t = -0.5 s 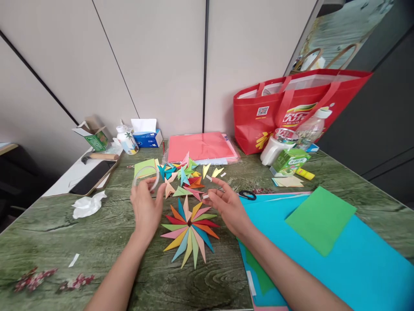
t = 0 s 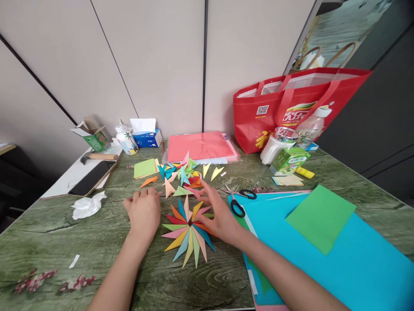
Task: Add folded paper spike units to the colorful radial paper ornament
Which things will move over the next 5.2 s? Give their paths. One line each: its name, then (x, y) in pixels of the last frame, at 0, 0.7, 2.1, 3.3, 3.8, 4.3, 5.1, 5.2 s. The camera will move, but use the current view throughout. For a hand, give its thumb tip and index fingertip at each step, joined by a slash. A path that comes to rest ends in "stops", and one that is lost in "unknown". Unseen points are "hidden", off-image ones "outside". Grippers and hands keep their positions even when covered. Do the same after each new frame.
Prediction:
clear tape roll: (146, 188) (146, 200) stops
colorful radial paper ornament: (190, 226) (198, 226) stops
left hand: (159, 195)/(156, 196) (189, 211)/(183, 192) (197, 214)/(195, 211) (198, 215)/(196, 212) stops
right hand: (199, 216)/(201, 181) (197, 214)/(205, 178) (206, 200)/(207, 177) (203, 208)/(203, 181) (202, 209)/(203, 181) stops

